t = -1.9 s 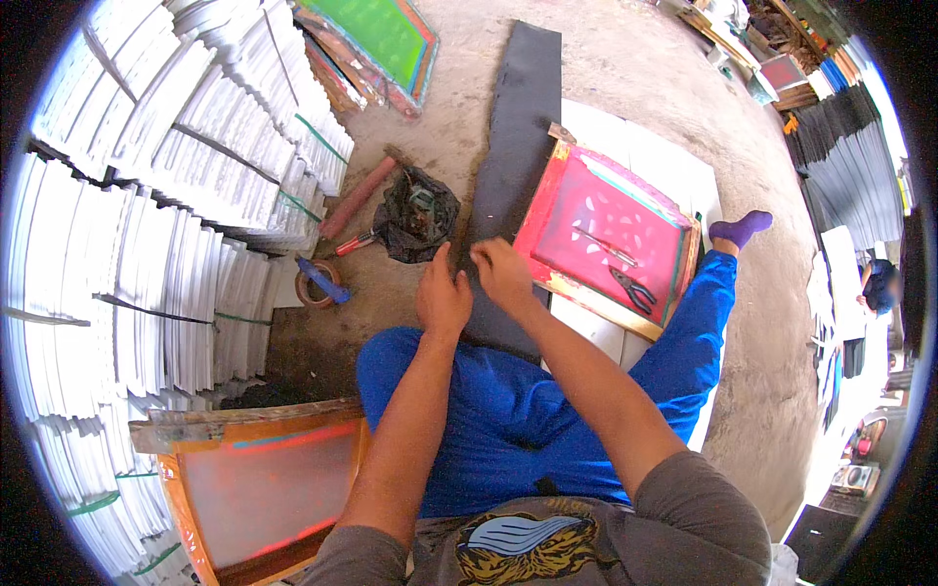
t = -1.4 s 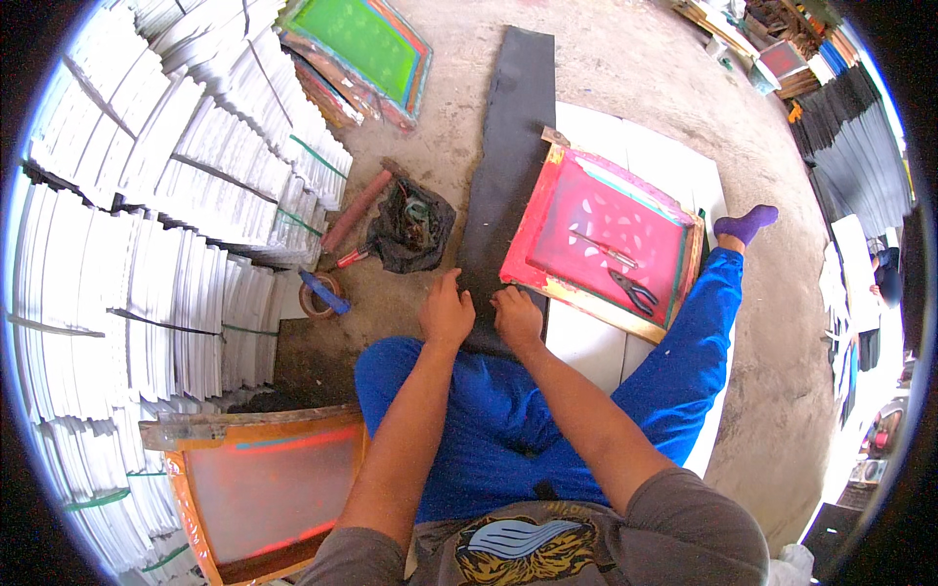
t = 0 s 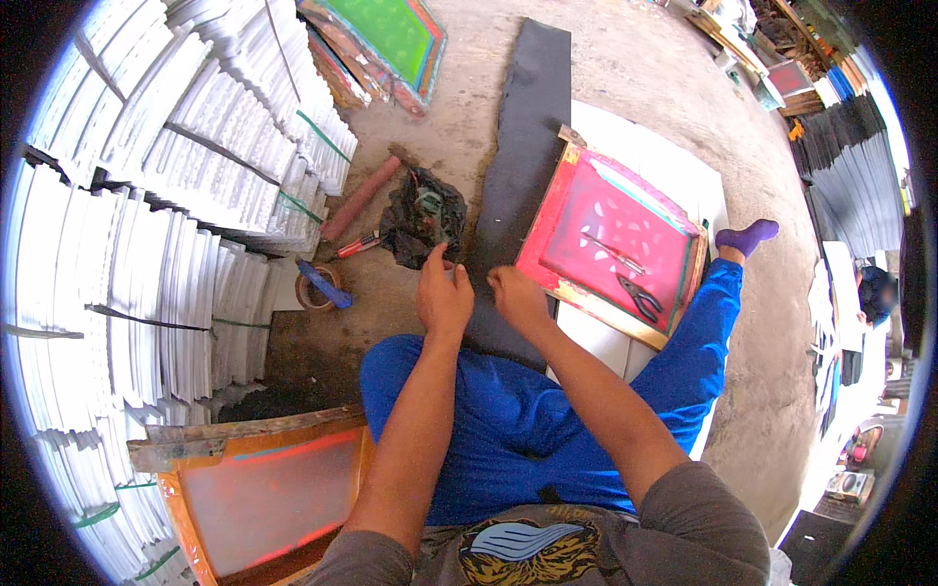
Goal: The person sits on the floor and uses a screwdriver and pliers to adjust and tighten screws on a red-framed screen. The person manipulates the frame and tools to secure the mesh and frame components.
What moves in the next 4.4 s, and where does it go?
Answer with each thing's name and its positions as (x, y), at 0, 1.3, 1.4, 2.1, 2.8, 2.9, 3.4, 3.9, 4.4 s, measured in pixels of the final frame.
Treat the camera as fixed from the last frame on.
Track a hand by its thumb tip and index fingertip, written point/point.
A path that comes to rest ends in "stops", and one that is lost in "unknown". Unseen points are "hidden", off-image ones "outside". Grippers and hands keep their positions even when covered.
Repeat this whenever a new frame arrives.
red wooden screen-printing frame: (616, 242) (616, 242) (616, 242) (620, 247) (625, 269) stops
red-handled screwdriver: (614, 253) (614, 253) (614, 253) (614, 253) (614, 253) (614, 253) (609, 272) (599, 291) (568, 309)
left hand: (460, 268)/(443, 246) (465, 269)/(445, 250) (466, 269)/(446, 251) (493, 288)/(488, 274) (520, 299)/(499, 283) (523, 298)/(500, 286) (514, 280)/(497, 282) (531, 290)/(515, 271) (565, 287)/(558, 302)
right hand: (491, 281)/(495, 277) (439, 231)/(445, 226) (437, 231)/(444, 227) (558, 302)/(573, 276) (590, 309)/(603, 298) (601, 294)/(615, 280) (601, 282)/(610, 274) (584, 292)/(591, 287) (617, 308)/(631, 295)

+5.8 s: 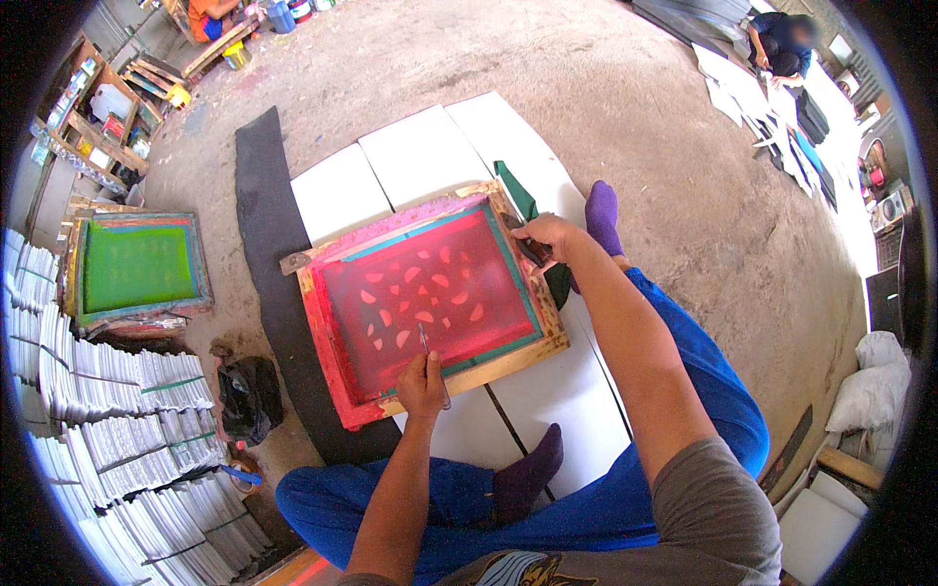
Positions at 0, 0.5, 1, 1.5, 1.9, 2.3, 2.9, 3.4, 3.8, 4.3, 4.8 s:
red-handled screwdriver: (434, 366) (434, 367) (434, 369) (398, 376) (259, 438) (227, 449) (248, 411) (327, 395) (328, 393) (327, 396) (326, 408)
black pliers: (528, 242) (526, 227) (529, 229) (497, 251) (323, 402) (276, 439) (391, 338) (435, 330) stops
left hand: (432, 355)/(431, 373) (433, 356)/(434, 374) (430, 355)/(435, 374) (406, 345)/(417, 351) (295, 382)/(305, 384) (252, 406)/(261, 417) (266, 380)/(271, 398) (348, 384)/(328, 372) (348, 386)/(327, 374) (349, 384)/(327, 373) (345, 383)/(339, 390)
right hand: (509, 231)/(515, 244) (540, 238)/(539, 228) (538, 242)/(534, 226) (506, 267)/(504, 248) (360, 396)/(355, 381) (297, 433)/(307, 423) (401, 341)/(415, 322) (458, 282)/(485, 250) (477, 243)/(506, 211) (497, 284)/(528, 252) (480, 326)/(501, 298)

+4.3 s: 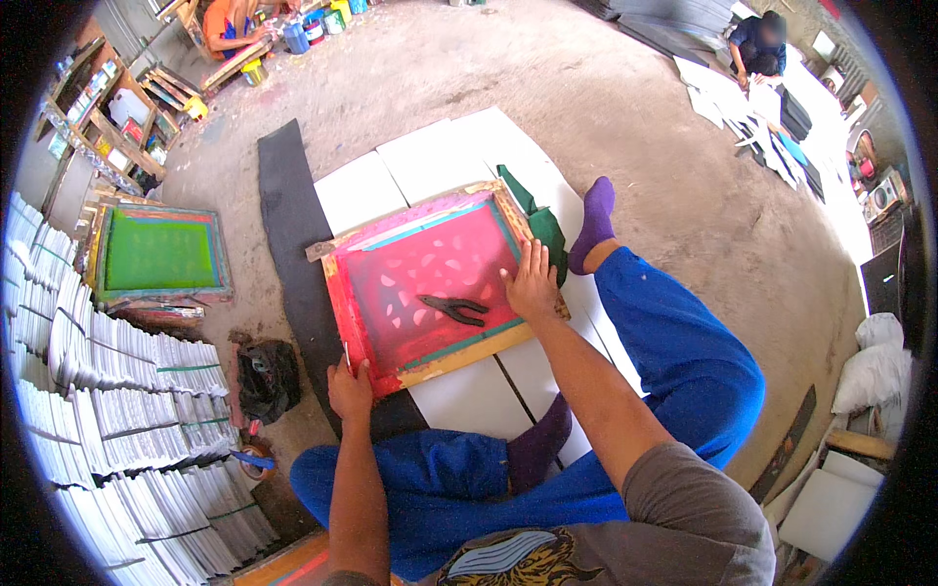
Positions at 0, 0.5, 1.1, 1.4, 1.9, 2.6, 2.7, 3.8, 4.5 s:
red-handled screwdriver: (349, 365) (353, 368) (436, 312) (516, 224) (514, 205) (506, 208) stops
left hand: (366, 365)/(345, 355) (362, 364)/(356, 373) (424, 317)/(422, 312) (501, 344)/(481, 311) (514, 358)/(498, 329) (508, 364)/(506, 334) stops
right hand: (503, 271)/(530, 241) (489, 308)/(508, 281) (441, 306)/(445, 301) (514, 227)/(518, 217) (514, 225)/(514, 214) (503, 221)/(506, 214) (506, 223)/(511, 217) (506, 234)/(510, 214) (510, 216)/(508, 208)

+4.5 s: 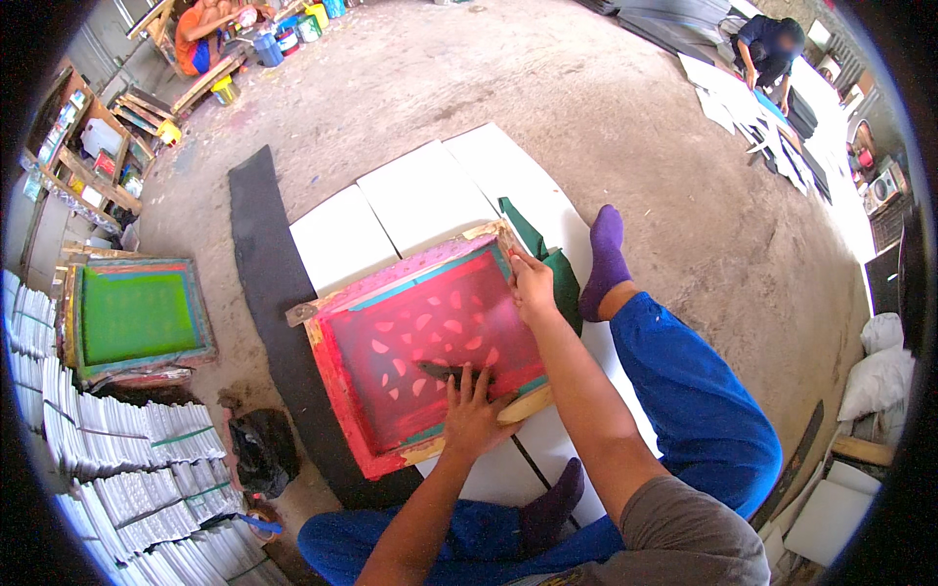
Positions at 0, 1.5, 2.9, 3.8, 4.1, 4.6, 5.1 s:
red-handled screwdriver: (517, 252) (490, 338) stops
black pliers: (450, 374) (524, 258) (537, 226) (534, 230) (533, 239) (523, 230) (374, 383)
left hand: (523, 420)/(519, 391) (455, 397)/(444, 379) (461, 397)/(450, 384) (460, 398)/(451, 385) (459, 397)/(451, 385) (459, 398)/(450, 384) (358, 386)/(357, 374)
right hand: (522, 255)/(519, 243) (513, 268)/(519, 263) (534, 230)/(551, 236) (550, 244)/(552, 241) (539, 253)/(537, 236) (541, 244)/(530, 226) (411, 385)/(393, 358)

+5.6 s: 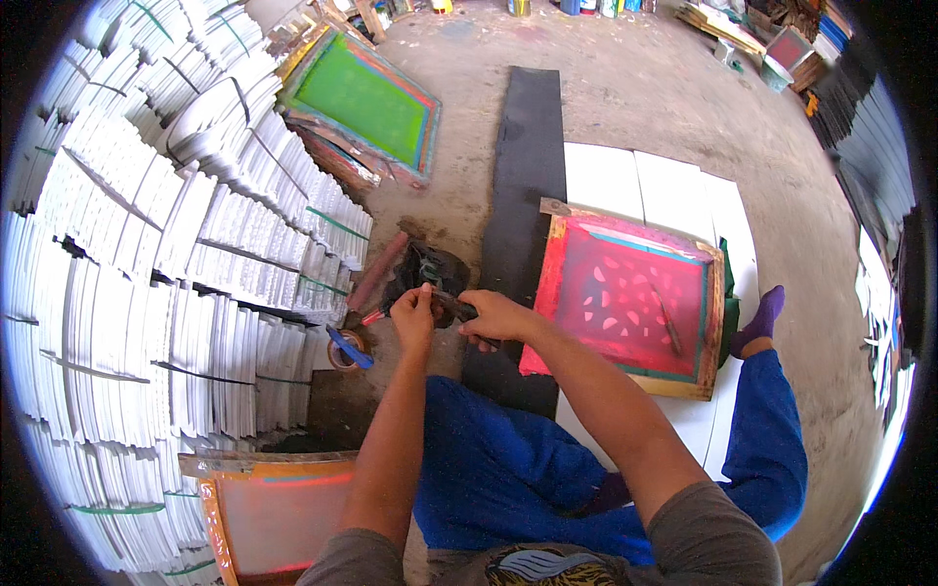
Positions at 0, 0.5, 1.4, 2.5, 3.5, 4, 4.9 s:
black pliers: (462, 312) (481, 318) (717, 265) (722, 270) (728, 274) (717, 263) (720, 270)
left hand: (428, 284)/(433, 291) (430, 285)/(423, 284) (618, 363)/(612, 340) (623, 364)/(617, 338) (620, 365)/(613, 344) stops
right hand: (463, 328)/(459, 313) (477, 316)/(476, 313) (727, 273)/(726, 272) (722, 269)/(722, 270) (731, 289)/(731, 274) (728, 276)/(725, 270) (720, 277)/(727, 281)

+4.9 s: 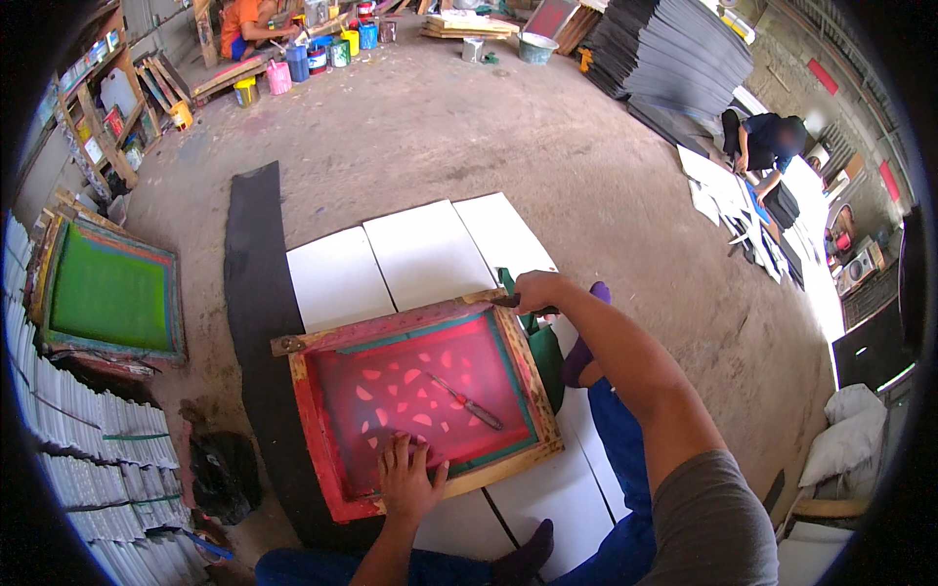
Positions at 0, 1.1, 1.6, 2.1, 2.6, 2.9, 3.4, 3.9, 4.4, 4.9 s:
black pliers: (516, 302) (524, 303) (527, 302) (519, 319) (491, 322) (492, 319) (463, 341) (284, 501) (252, 507) (372, 463)
left hand: (445, 464)/(424, 447) (448, 463)/(425, 443) (449, 463)/(426, 441) (448, 463)/(424, 441) (445, 459)/(423, 439) (444, 459)/(424, 439) (439, 453)/(425, 437) (245, 476)/(254, 473) (214, 468)/(223, 473) (272, 498)/(265, 492)
right hand: (518, 311)/(529, 308) (512, 308)/(526, 304) (513, 311)/(527, 313) (512, 326)/(516, 324) (481, 329)/(486, 335) (474, 323)/(478, 322) (457, 357)/(466, 356) (272, 507)/(291, 509) (248, 510)/(263, 520) (380, 467)/(387, 451)

